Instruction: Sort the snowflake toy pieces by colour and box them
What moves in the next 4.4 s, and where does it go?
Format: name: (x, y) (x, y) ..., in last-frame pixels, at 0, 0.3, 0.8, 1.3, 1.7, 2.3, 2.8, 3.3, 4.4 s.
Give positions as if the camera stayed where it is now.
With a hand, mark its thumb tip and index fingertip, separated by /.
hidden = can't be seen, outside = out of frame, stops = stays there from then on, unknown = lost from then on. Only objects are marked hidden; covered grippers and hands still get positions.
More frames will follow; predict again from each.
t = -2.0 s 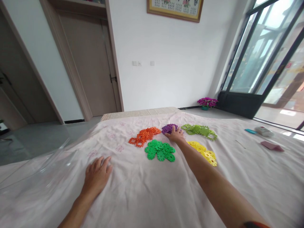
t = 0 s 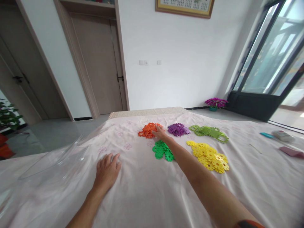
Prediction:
yellow snowflake pile: (209, 156) (209, 156) (209, 156) (206, 153) (202, 147) (202, 150) stops
left hand: (118, 162)/(118, 155) (118, 162)/(119, 155) (118, 163)/(118, 155) (118, 163)/(118, 156) (118, 163)/(118, 156) (118, 165)/(118, 157) (96, 167)/(103, 158) (68, 162)/(64, 153) (140, 184)/(147, 171)

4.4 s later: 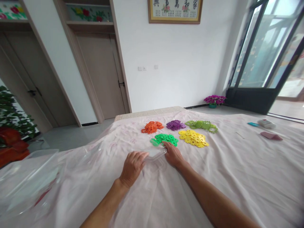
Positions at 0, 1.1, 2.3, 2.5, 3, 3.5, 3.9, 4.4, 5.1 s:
clear plastic box: (153, 156) (148, 155) (148, 155) (148, 155) (148, 155) (146, 156) (143, 158) (148, 157) (149, 157)
clear lid with label: (152, 153) (124, 140) (118, 141) (120, 143) (133, 145) (129, 142) stops
left hand: (145, 160)/(149, 152) (117, 140)/(118, 138) (119, 149)/(117, 140) (120, 151)/(120, 140) (130, 153)/(130, 148) (126, 144)/(127, 142) (132, 148)/(132, 143) (134, 149)/(137, 149) (143, 155)/(145, 149)
right hand: (166, 151)/(161, 144) (163, 152)/(158, 145) (163, 152)/(158, 144) (163, 152)/(158, 144) (164, 152)/(158, 144) (160, 155)/(158, 149) (156, 159)/(154, 156) (174, 145)/(173, 141) (173, 146)/(172, 142)

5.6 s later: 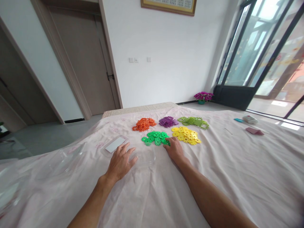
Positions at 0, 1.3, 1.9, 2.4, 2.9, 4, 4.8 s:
right hand: (166, 144)/(165, 140) (153, 136)/(152, 137) (164, 135)/(165, 130) (164, 135)/(162, 134) (149, 141)/(145, 140) (156, 141)/(157, 139) (157, 142)/(157, 140)

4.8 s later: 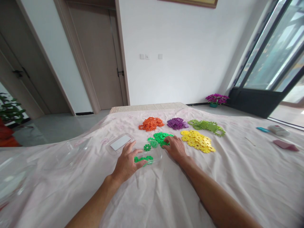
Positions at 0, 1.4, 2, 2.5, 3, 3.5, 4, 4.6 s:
clear plastic box: (148, 158) (141, 155) stops
left hand: (146, 160)/(143, 152) (140, 158)/(136, 152) stops
right hand: (164, 145)/(165, 142) (154, 146)/(152, 146) (159, 137)/(155, 138) (158, 144)/(155, 137) (157, 146)/(155, 144) (153, 141)/(151, 139) (174, 141)/(174, 139) (175, 147)/(175, 142)

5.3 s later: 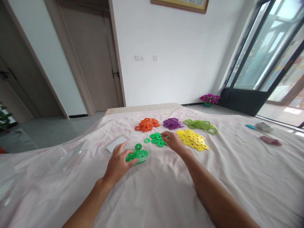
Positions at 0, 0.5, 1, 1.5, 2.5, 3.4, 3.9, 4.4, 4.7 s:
small bunch of green snowflakes: hidden hidden hidden hidden hidden hidden (170, 140) (162, 136) (149, 141)
right hand: (163, 139)/(161, 137) (172, 145)/(173, 140) (169, 143)/(170, 141) (163, 136)/(161, 134) (168, 134)/(167, 135) (168, 142)/(167, 135) (169, 143)/(170, 137) (161, 137)/(161, 137) (150, 142)/(149, 139)

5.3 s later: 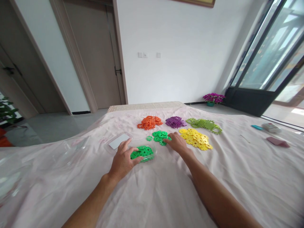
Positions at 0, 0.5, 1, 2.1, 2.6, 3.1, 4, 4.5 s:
small bunch of green snowflakes: hidden (165, 141) (150, 140) hidden hidden hidden hidden hidden
small bunch of green snowflakes: hidden hidden hidden (166, 140) (160, 136) hidden hidden hidden
small bunch of green snowflakes: hidden hidden hidden hidden hidden hidden (168, 133) (150, 136)
right hand: (165, 139)/(168, 137) (164, 142)/(167, 139) (152, 139)/(153, 138) (166, 143)/(166, 140) (154, 139)/(157, 137) (169, 134)/(168, 130) (166, 133)/(167, 135) (152, 133)/(152, 135)

